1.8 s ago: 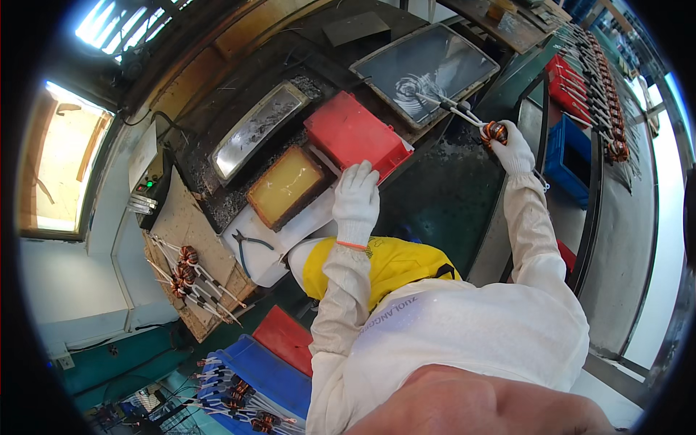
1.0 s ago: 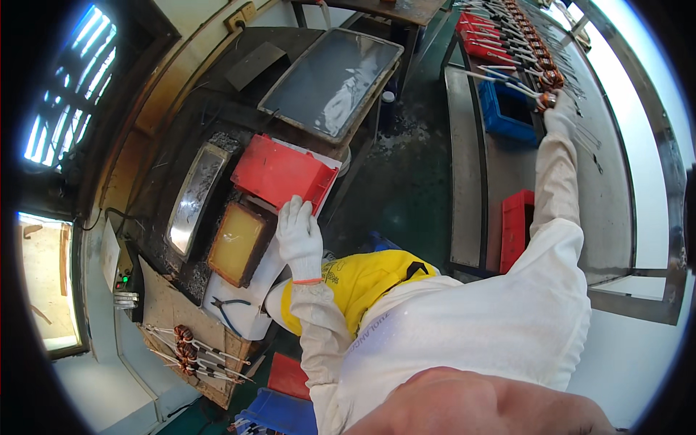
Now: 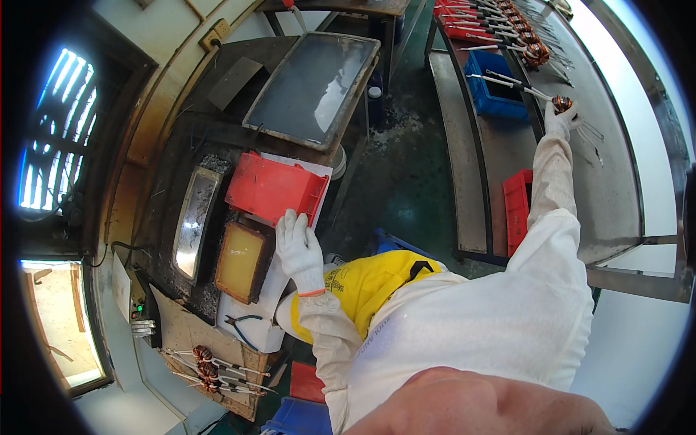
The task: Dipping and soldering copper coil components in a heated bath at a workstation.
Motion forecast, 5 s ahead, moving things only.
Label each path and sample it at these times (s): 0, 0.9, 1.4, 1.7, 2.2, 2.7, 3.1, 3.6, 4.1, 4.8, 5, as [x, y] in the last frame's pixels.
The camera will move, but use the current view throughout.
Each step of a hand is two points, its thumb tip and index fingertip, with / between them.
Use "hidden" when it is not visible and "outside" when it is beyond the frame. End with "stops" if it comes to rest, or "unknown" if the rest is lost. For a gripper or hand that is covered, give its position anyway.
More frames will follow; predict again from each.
copper coil with white leads: [562, 105] [539, 57] [540, 57] [542, 59] hidden hidden hidden hidden hidden hidden hidden
copper coil with white leads: [207, 370] [207, 370] [207, 370] [207, 370] [207, 370] [207, 370] [207, 370] [211, 370] [213, 370] [218, 379] [226, 354]
left hand: [306, 229]/[302, 217] [301, 236]/[298, 222] [303, 235]/[299, 221] [302, 235]/[299, 222] [307, 231]/[302, 220] [253, 320]/[248, 314] [236, 367]/[234, 366] [229, 370]/[227, 376] [226, 372]/[231, 376] [237, 383]/[236, 380] [245, 363]/[244, 356]
right hand: [548, 102]/[574, 101] [532, 65]/[552, 62] [536, 67]/[546, 69] [532, 70]/[541, 67] [494, 109]/[499, 100] [400, 218]/[398, 213] [414, 212]/[414, 206] [414, 217]/[416, 212] [411, 220]/[412, 213] [383, 169]/[384, 168] [326, 181]/[319, 177]

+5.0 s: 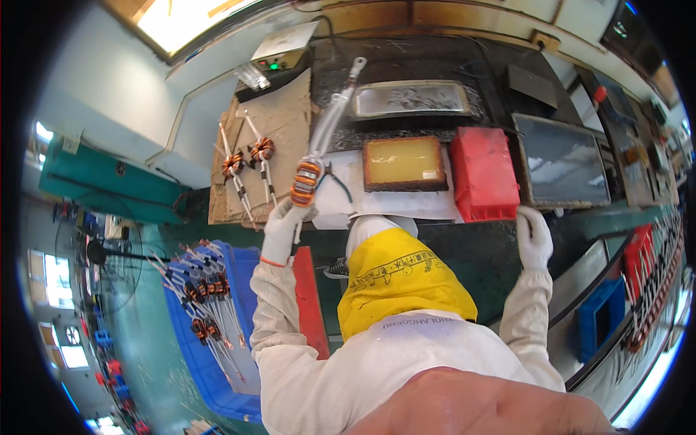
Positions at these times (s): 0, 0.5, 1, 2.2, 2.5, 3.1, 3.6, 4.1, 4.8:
copper coil with white leads: [307, 182] [437, 223] [492, 177] [496, 169] [495, 169] [496, 166] [491, 165] stops
left hand: [304, 205]/[307, 199] [426, 236]/[428, 233] [429, 225]/[436, 213] [379, 164]/[378, 156] [402, 170]/[400, 140] [469, 169]/[474, 149] [471, 168]/[471, 152] [469, 167]/[470, 152] [466, 169]/[469, 152]
right hand: [519, 220]/[520, 213] [444, 235]/[442, 228] [498, 183]/[493, 166] [504, 178]/[495, 154] [503, 178]/[495, 154] [503, 176]/[497, 152] [498, 172]/[493, 150] [496, 166]/[489, 149] [495, 164]/[488, 149]

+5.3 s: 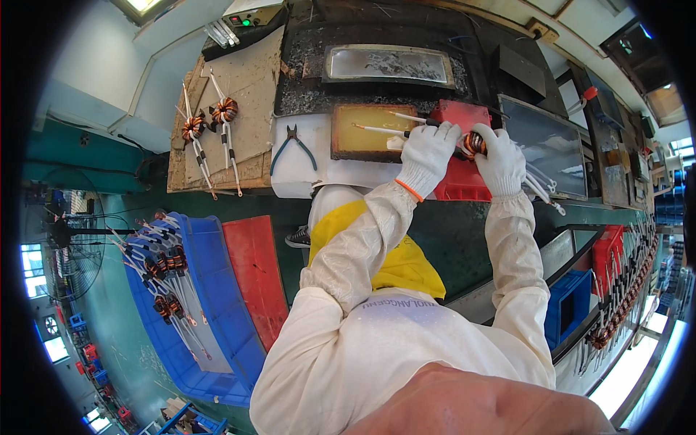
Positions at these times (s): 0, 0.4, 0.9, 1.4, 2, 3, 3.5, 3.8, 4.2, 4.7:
copper coil with white leads: [472, 144] [473, 141] [464, 109] [464, 108] [463, 108] [463, 108] [463, 108] [463, 108] [463, 108] [467, 113]
left hand: [449, 145]/[454, 127] [457, 135]/[461, 120] [454, 103]/[458, 91] [452, 102]/[457, 95] [453, 103]/[454, 97] [452, 102]/[456, 96] [453, 104]/[455, 96] [453, 103]/[455, 96] [453, 102]/[456, 97] [456, 107]/[461, 99]
right hand: [481, 151]/[477, 129] [472, 154]/[478, 126] [463, 119]/[470, 96] [463, 119]/[470, 96] [462, 117]/[469, 97] [462, 117]/[470, 97] [462, 118]/[470, 97] [463, 117]/[469, 98] [462, 117]/[470, 98] [465, 123]/[473, 102]

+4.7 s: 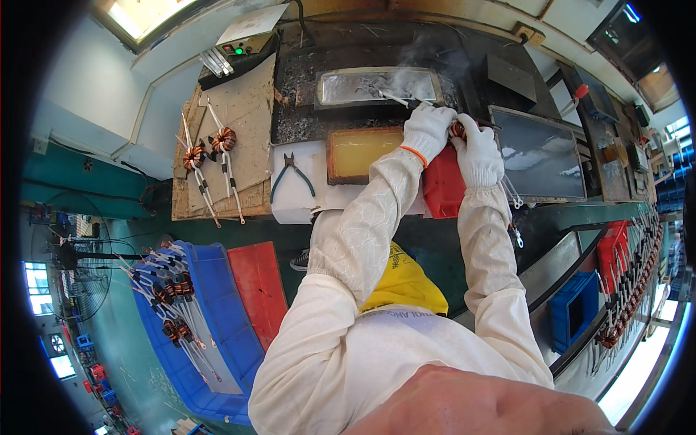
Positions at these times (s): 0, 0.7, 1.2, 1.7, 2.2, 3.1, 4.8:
copper coil with white leads: [457, 129] [466, 141] [479, 156] [488, 176] [487, 181] [494, 181] [494, 181]
left hand: [446, 124]/[450, 116] [449, 153]/[457, 130] [443, 217]/[456, 197] [443, 217]/[456, 197] [441, 216]/[456, 197] [438, 227]/[447, 212] [438, 225]/[447, 212]
right hand: [456, 139]/[462, 118] [461, 152]/[468, 132] [474, 158]/[487, 140] [480, 181]/[506, 174] [478, 185]/[505, 181] [486, 185]/[514, 181] [486, 185]/[515, 181]

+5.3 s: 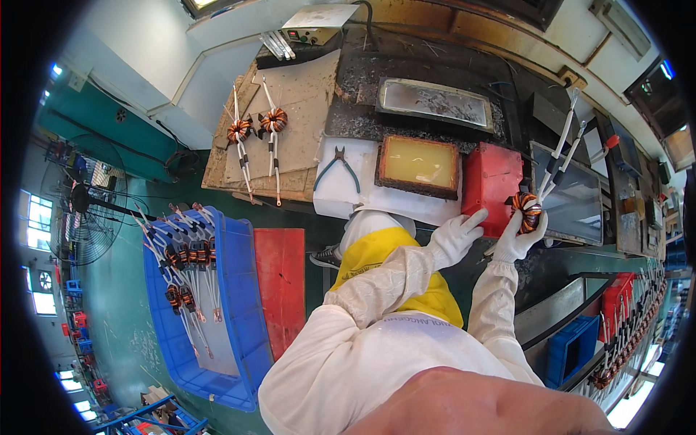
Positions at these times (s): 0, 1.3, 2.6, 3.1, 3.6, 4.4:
copper coil with white leads: [526, 211] [520, 211] [584, 271] [579, 392] [559, 403] [584, 387]
right hand: [519, 213]/[545, 213] [510, 212]/[537, 214] [589, 286]/[601, 273] [584, 394]/[593, 392] [567, 407]/[576, 410] [589, 378]/[596, 393]

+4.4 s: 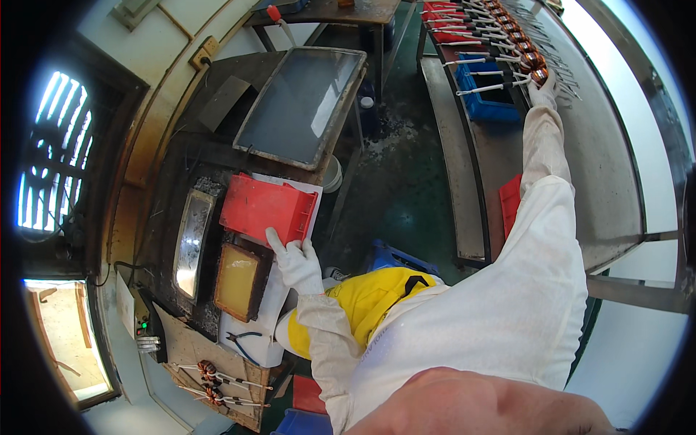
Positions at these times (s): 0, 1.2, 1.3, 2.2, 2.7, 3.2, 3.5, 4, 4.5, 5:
copper coil with white leads: [538, 77] hidden hidden hidden hidden [525, 118] stops
copper coil with white leads: [207, 370] [207, 370] [207, 370] [214, 367] [207, 374] [243, 342] [276, 322] [255, 211] [251, 216] [249, 216]
left hand: [305, 240]/[299, 246] [244, 337]/[240, 336] [237, 351]/[235, 350] [224, 366]/[229, 371] [219, 377]/[222, 376] [259, 358]/[258, 349] [289, 319]/[286, 306] [304, 289]/[311, 279] [306, 232]/[312, 227] [280, 262]/[289, 250]
right hand: [528, 77]/[549, 68] [396, 229]/[395, 221] [392, 230]/[391, 222] [414, 234]/[418, 226] [413, 212]/[415, 206] [274, 303]/[252, 313] [275, 311]/[263, 319] [266, 204]/[244, 202] [264, 208]/[240, 207] [259, 206]/[236, 207]

